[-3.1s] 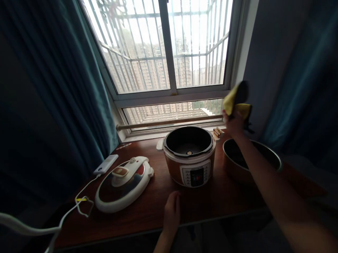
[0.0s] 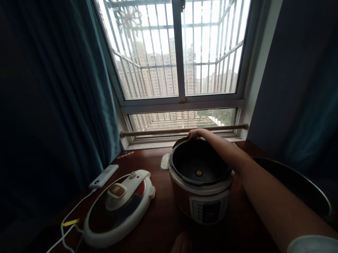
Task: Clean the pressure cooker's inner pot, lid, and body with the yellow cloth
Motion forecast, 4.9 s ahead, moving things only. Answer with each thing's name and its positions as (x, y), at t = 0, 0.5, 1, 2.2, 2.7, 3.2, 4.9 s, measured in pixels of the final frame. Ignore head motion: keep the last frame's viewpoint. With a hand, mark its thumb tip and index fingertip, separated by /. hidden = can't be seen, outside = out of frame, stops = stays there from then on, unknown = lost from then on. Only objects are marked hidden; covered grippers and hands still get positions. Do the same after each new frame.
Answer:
yellow and dark gray cloth: (181, 141) (227, 138) hidden (242, 230) (243, 228) (257, 238) (253, 242)
copper-colored inner pot: (289, 190) (289, 190) (289, 190) (289, 190) (289, 190) (289, 190) outside
right hand: (187, 139)/(188, 139) (225, 123)/(225, 126) unknown

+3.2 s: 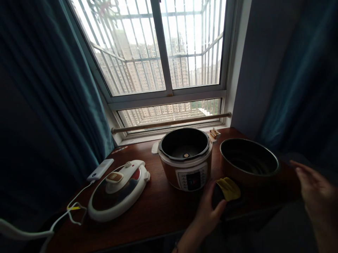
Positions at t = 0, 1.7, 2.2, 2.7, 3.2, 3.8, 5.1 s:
copper-colored inner pot: (248, 161) (276, 141) (209, 123) (181, 127) (183, 130) (184, 137) (186, 144)
left hand: (223, 201)/(216, 181) (207, 134)/(223, 130) (134, 111)/(161, 108) (121, 117)/(143, 116) (128, 121)/(147, 120) (136, 132)/(151, 130) (142, 144)/(156, 142)

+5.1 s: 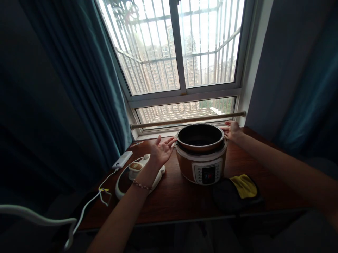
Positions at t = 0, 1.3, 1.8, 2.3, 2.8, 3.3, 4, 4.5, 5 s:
white-rimmed pressure cooker lid: (137, 176) (137, 176) (137, 176) (139, 177) (141, 176) (142, 176) (136, 168) (155, 150) (197, 133)
left hand: (162, 137)/(174, 136) (163, 139)/(175, 140) (154, 154)/(158, 153) (145, 166)/(137, 163) (146, 165)/(138, 161) (145, 165)/(140, 161) (134, 155)/(130, 153) (143, 137)/(137, 130) (188, 119)/(181, 113)

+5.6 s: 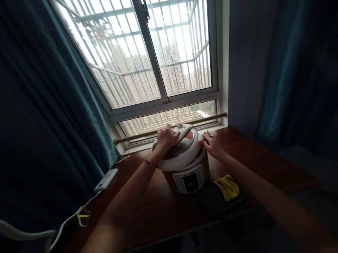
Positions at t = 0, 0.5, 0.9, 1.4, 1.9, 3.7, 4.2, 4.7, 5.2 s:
left hand: (178, 132)/(171, 127) (182, 131)/(172, 128) (182, 134)/(174, 131) (181, 134)/(174, 132) (181, 133)/(174, 131) (153, 171)/(149, 170) (157, 176)/(152, 177) stops
right hand: (200, 142)/(199, 138) (201, 140)/(200, 133) (203, 137)/(200, 128) (202, 135)/(200, 126) (202, 136)/(199, 127) (163, 133)/(172, 127) (164, 138)/(172, 132) (166, 135)/(173, 131) (167, 137)/(171, 133)

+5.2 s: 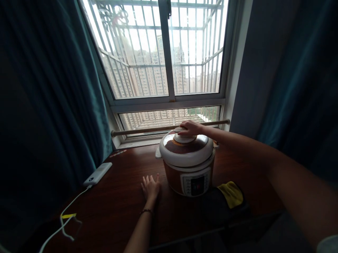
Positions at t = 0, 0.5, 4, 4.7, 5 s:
white-rimmed pressure cooker lid: (186, 146) (185, 140) (284, 240) (270, 229) (256, 208)
left hand: (157, 175)/(152, 176) (157, 175)/(152, 177) (226, 205)/(223, 204) (222, 201)/(225, 208) (218, 197)/(222, 202)
right hand: (178, 135)/(182, 131) (178, 127)/(186, 127) unknown

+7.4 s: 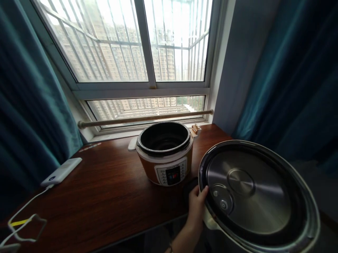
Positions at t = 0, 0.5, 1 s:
white-rimmed pressure cooker lid: (251, 191) (252, 117) (168, 117)
left hand: (207, 187)/(210, 187) (195, 133)/(199, 135) (109, 116)/(121, 117)

